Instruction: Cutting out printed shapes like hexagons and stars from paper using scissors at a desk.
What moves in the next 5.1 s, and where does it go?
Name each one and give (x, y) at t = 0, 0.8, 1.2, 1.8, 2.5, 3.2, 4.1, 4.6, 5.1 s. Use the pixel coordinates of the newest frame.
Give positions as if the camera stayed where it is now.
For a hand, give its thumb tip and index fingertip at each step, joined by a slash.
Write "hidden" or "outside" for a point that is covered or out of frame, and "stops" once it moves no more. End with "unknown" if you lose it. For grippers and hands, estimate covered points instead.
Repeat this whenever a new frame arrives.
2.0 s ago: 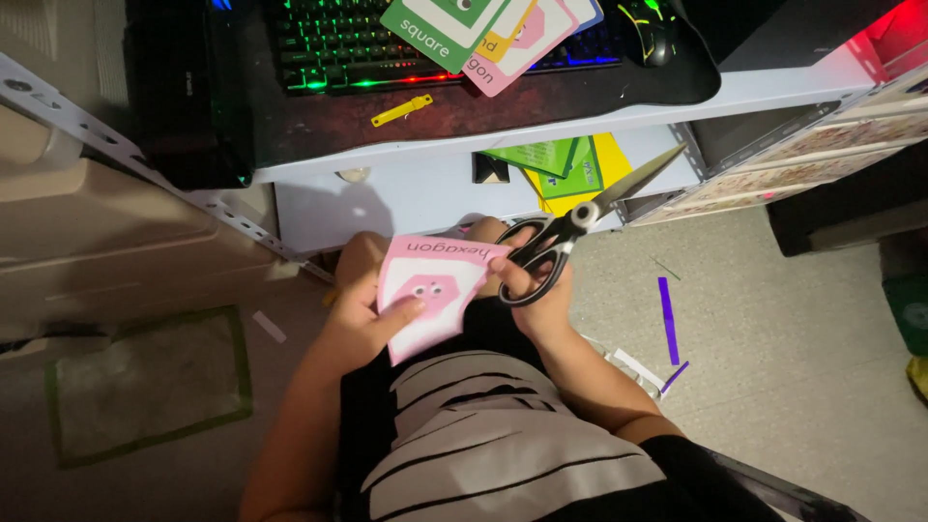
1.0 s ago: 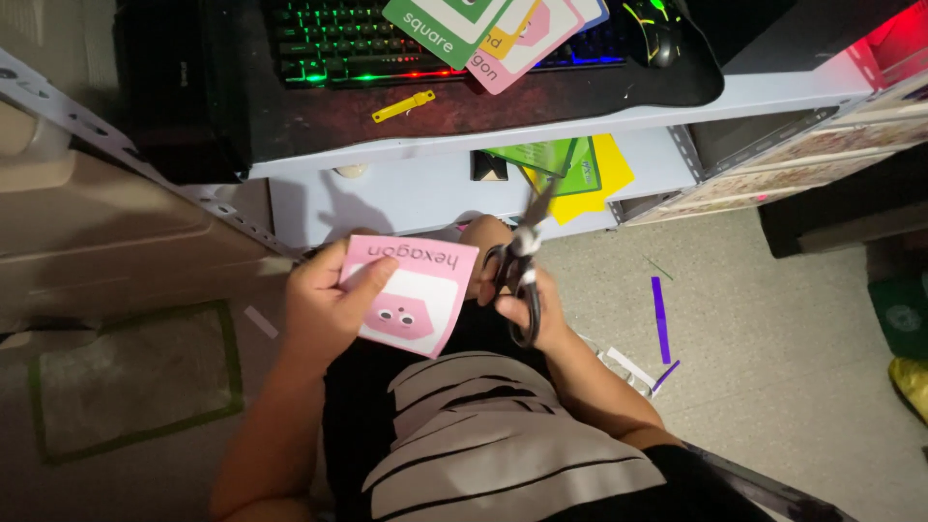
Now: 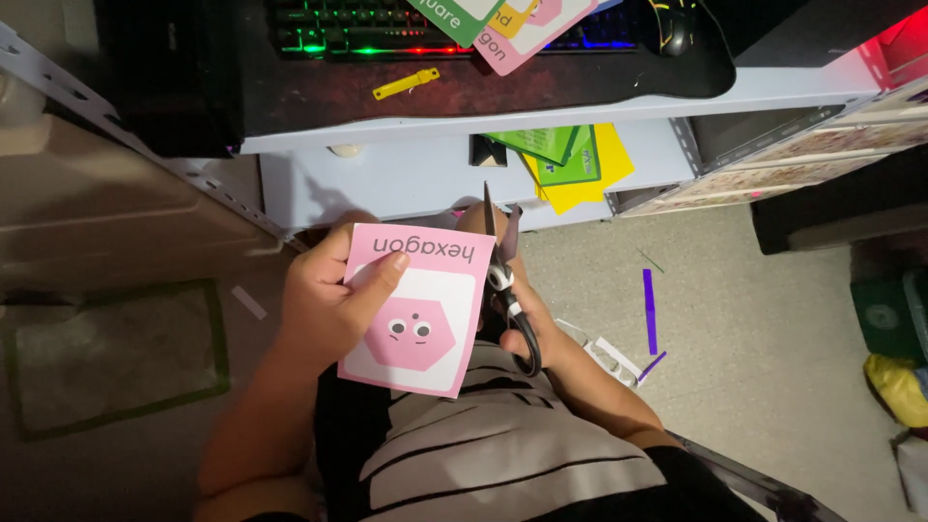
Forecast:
pink hexagon flashcard: (415, 309) (418, 311) (420, 309) (416, 307) (395, 304) (369, 302) (355, 302) (399, 333) (430, 259)
black-handled scissors: (500, 276) (503, 275) (503, 275) (501, 275) (491, 282) (485, 294) (479, 299) (498, 238) (553, 216)
left hand: (405, 257)/(395, 260) (407, 258)/(394, 264) (407, 256)/(394, 263) (405, 258)/(396, 258) (391, 254)/(375, 265) (380, 254)/(346, 270) (378, 251)/(334, 271) (437, 292)/(407, 287) (414, 272)/(417, 231)
right hand: (502, 340)/(479, 244) (501, 352)/(484, 232) (503, 345)/(484, 234) (502, 349)/(478, 248) (500, 354)/(469, 296) (501, 361)/(469, 309) (488, 354)/(467, 312) (455, 303)/(463, 251) (490, 250)/(521, 210)

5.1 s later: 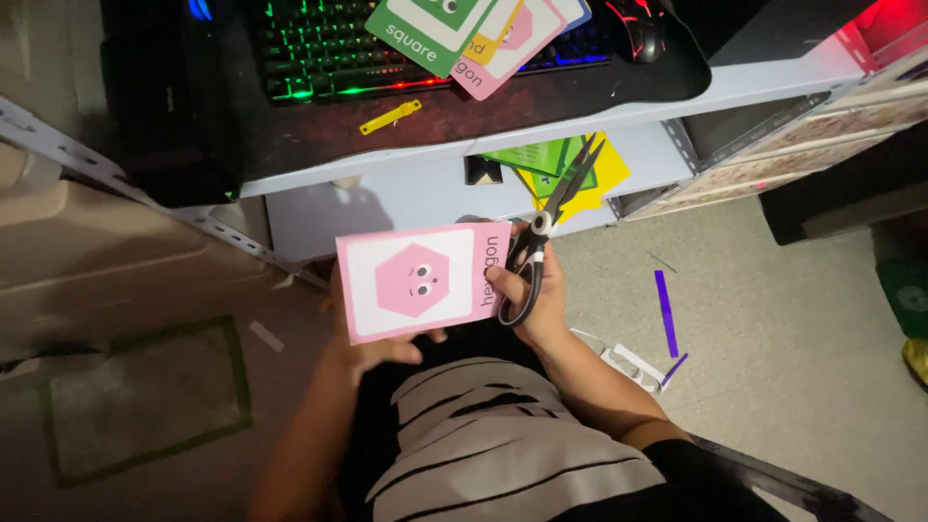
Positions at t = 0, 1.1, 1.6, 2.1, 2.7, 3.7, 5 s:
pink hexagon flashcard: (425, 280) (377, 295) (382, 297) (384, 298) (382, 296) (366, 272) (345, 228)
black-handled scissors: (541, 228) (492, 283) (495, 280) (496, 278) (494, 276) (489, 281) (482, 287)
left hand: (411, 294)/(411, 254) (426, 304)/(378, 271) (431, 304)/(382, 270) (432, 304)/(388, 273) (431, 302)/(386, 271) (399, 299)/(351, 268) (368, 269)/(348, 255)
right hand: (483, 267)/(510, 225) (483, 345)/(470, 245) (485, 341)/(473, 238) (483, 344)/(478, 252) (486, 339)/(474, 248) (490, 344)/(464, 283) (483, 343)/(466, 298)

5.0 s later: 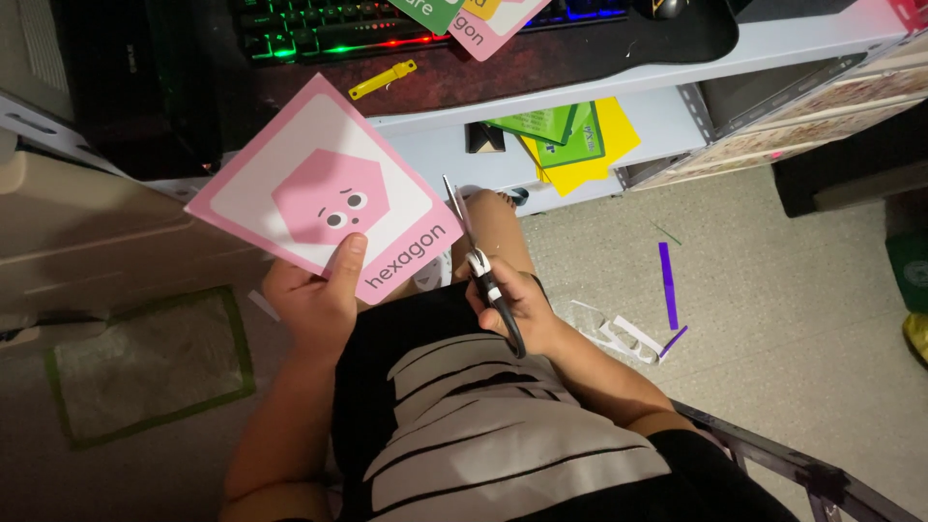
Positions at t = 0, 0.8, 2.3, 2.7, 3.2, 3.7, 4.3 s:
pink hexagon flashcard: (332, 200) (366, 201) (425, 309) stops
black-handled scissors: (480, 265) (513, 223) (497, 271) stops
left hand: (358, 245)/(337, 230) (384, 242)/(366, 256) (401, 284)/(382, 296) (400, 280)/(382, 300) stops
right hand: (480, 325)/(463, 276) (486, 266)/(483, 234) (489, 338)/(468, 271) (492, 330)/(470, 272) (496, 336)/(471, 273) (495, 331)/(472, 272) (491, 327)/(470, 269)

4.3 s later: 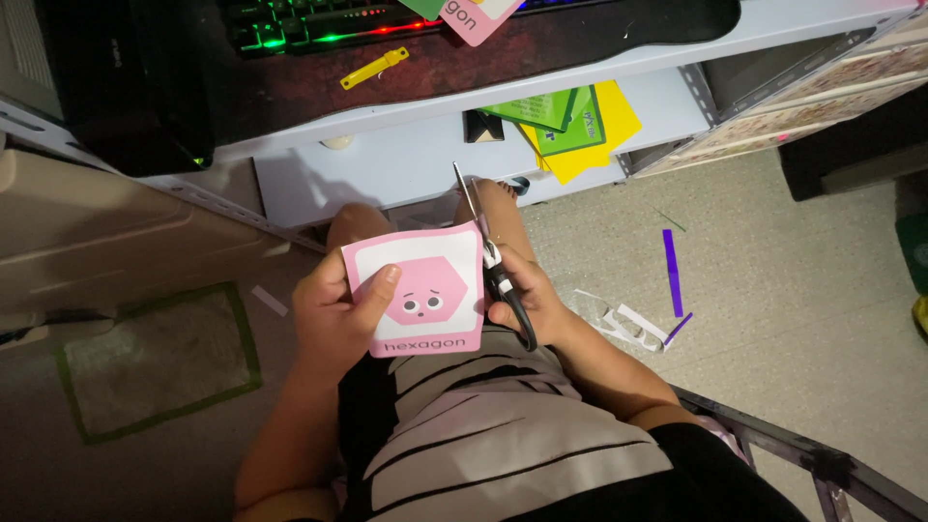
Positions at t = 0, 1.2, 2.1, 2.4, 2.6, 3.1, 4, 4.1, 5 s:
pink hexagon flashcard: (419, 291) (407, 289) (404, 292) (398, 291) (394, 291) (377, 288) (368, 288) (391, 308) (388, 232)
black-handled scissors: (492, 255) (492, 259) (488, 259) (488, 262) (487, 265) (484, 275) (503, 230) (499, 225) (522, 213)
left hand: (394, 263)/(374, 291) (391, 258)/(376, 274) (389, 260)/(372, 278) (384, 259)/(368, 276) (375, 261)/(363, 276) (370, 255)/(353, 265) (380, 258)/(362, 268) (405, 283)/(393, 278) (425, 257)/(398, 228)
right hand: (485, 312)/(464, 255) (497, 320)/(471, 265) (492, 317)/(467, 262) (492, 319)/(467, 269) (494, 319)/(470, 277) (492, 325)/(473, 286) (488, 291)/(483, 251) (468, 297)/(475, 234) (460, 248)/(493, 196)

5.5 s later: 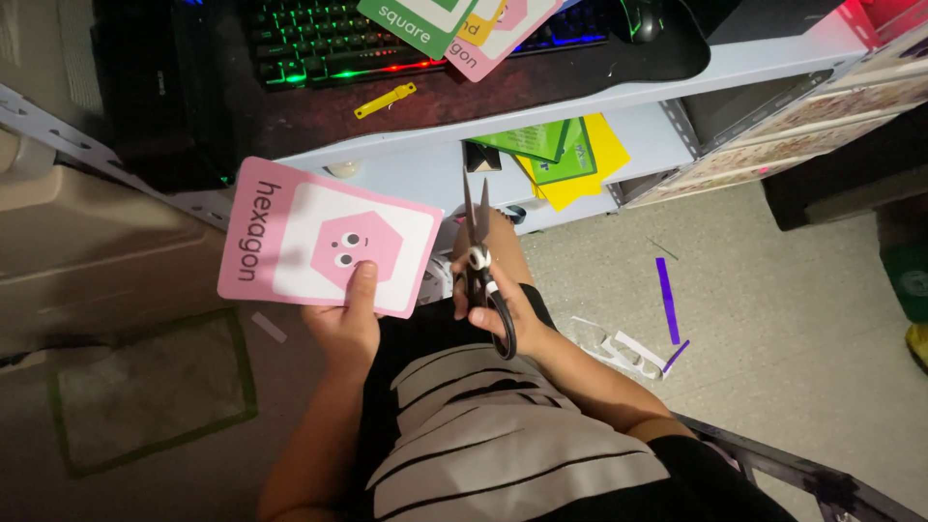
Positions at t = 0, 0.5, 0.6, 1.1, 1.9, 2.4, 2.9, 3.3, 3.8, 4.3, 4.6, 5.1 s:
pink hexagon flashcard: (332, 242) (347, 241) (349, 242) (348, 241) (369, 255) (370, 255) (368, 256) (369, 263) (353, 271) (363, 282) (371, 281) (377, 281)
black-handled scissors: (480, 261) (464, 275) (462, 275) (469, 275) (478, 255) (479, 255) (487, 246) (486, 249) (481, 255) (476, 265) (479, 260) (478, 258)
left hand: (369, 264)/(347, 251) (379, 264)/(365, 258) (380, 262)/(366, 256) (386, 260)/(369, 251) (405, 272)/(380, 252) (405, 272)/(382, 251) (403, 272)/(389, 263) (411, 278)/(412, 287) (396, 283)/(398, 285) (399, 280)/(399, 276) (396, 273)/(394, 269) (334, 328)/(330, 321)
right hand: (465, 318)/(460, 257) (458, 329)/(443, 286) (458, 328)/(444, 287) (477, 329)/(448, 282) (475, 308)/(459, 241) (469, 310)/(459, 243) (480, 295)/(459, 250) (478, 298)/(464, 251) (469, 305)/(458, 261) (464, 317)/(456, 257) (462, 303)/(464, 237) (462, 305)/(464, 237)

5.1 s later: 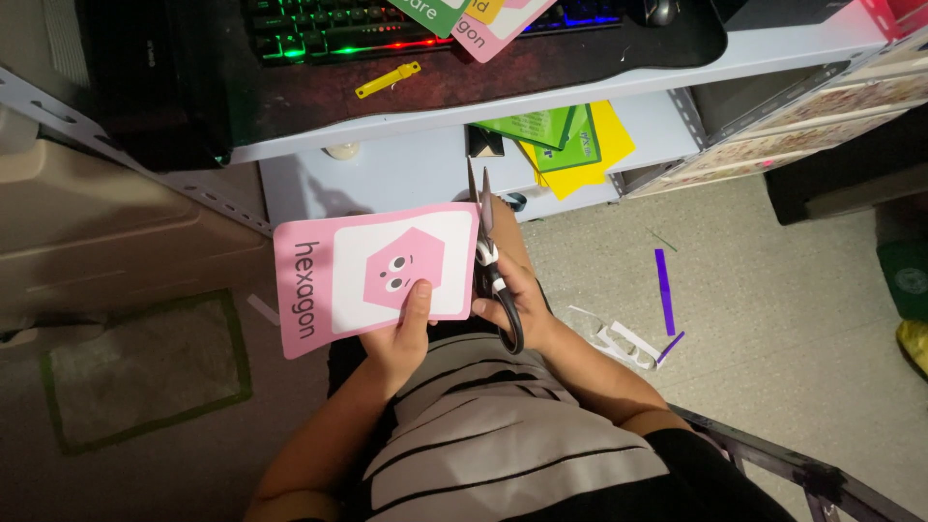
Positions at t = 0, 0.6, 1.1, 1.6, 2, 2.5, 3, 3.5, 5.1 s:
pink hexagon flashcard: (380, 273) (381, 275) (375, 259) (373, 242) (358, 225) (353, 214) (353, 202) (424, 3) outside
black-handled scissors: (487, 252) (487, 250) (488, 250) (487, 253) (484, 259) (479, 268) (474, 269) (466, 244) (472, 237)
left hand: (336, 320)/(331, 312) (330, 336)/(321, 324) (405, 271)/(392, 254) (407, 276)/(383, 253) (388, 274)/(351, 244) (363, 260)/(332, 234) (361, 231)/(335, 211) (388, 13)/outside outside
right hand: (469, 300)/(472, 231) (466, 297)/(471, 229) (469, 293)/(470, 227) (471, 299)/(465, 265) (472, 306)/(466, 275) (471, 312)/(464, 281) (466, 310)/(461, 282) (463, 275)/(462, 266) (459, 264)/(464, 265)

